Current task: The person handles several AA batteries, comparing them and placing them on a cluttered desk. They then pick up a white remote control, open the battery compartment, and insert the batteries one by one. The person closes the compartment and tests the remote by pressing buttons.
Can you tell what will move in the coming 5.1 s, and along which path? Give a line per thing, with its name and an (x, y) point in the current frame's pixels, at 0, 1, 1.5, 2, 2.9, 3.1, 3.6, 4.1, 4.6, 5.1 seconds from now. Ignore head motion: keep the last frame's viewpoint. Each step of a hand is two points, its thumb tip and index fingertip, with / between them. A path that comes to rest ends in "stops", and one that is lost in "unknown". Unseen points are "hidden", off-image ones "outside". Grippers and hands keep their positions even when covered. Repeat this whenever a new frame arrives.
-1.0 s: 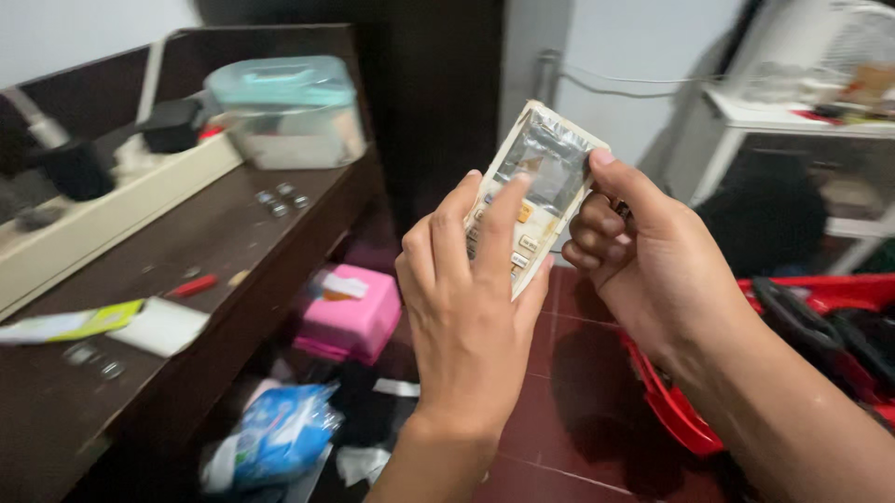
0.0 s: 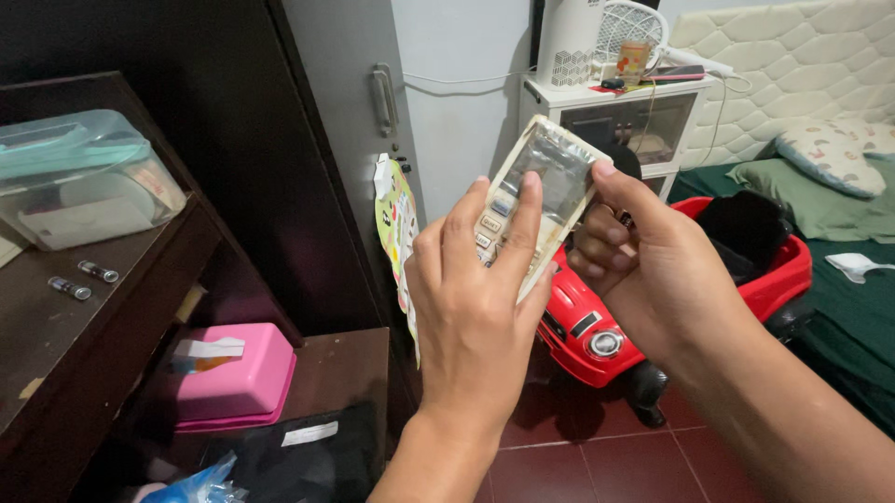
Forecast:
white remote control: (534, 207) (485, 228) (479, 229) (478, 228) (485, 239) (477, 240) (467, 240) (469, 223) (465, 208) (470, 209)
black and gold battery: (624, 218) (593, 203) (567, 195) (566, 193) (535, 248) (528, 252) (509, 265) (509, 242) (522, 240) (518, 233)
left hand: (547, 269)/(536, 181) (438, 210)/(502, 192) (435, 216)/(497, 197) (447, 219)/(494, 192) (471, 238)/(471, 185) (492, 244)/(464, 191) (476, 236)/(458, 199) (478, 248)/(457, 171) (508, 238)/(451, 154) (521, 243)/(462, 164)
right hand: (604, 167)/(616, 213) (599, 187)/(561, 153) (580, 182)/(571, 150) (586, 185)/(608, 144) (524, 253)/(525, 227) (518, 262)/(530, 241) (522, 299)/(502, 240) (535, 284)/(543, 262) (540, 285)/(553, 270) (541, 285)/(551, 269)

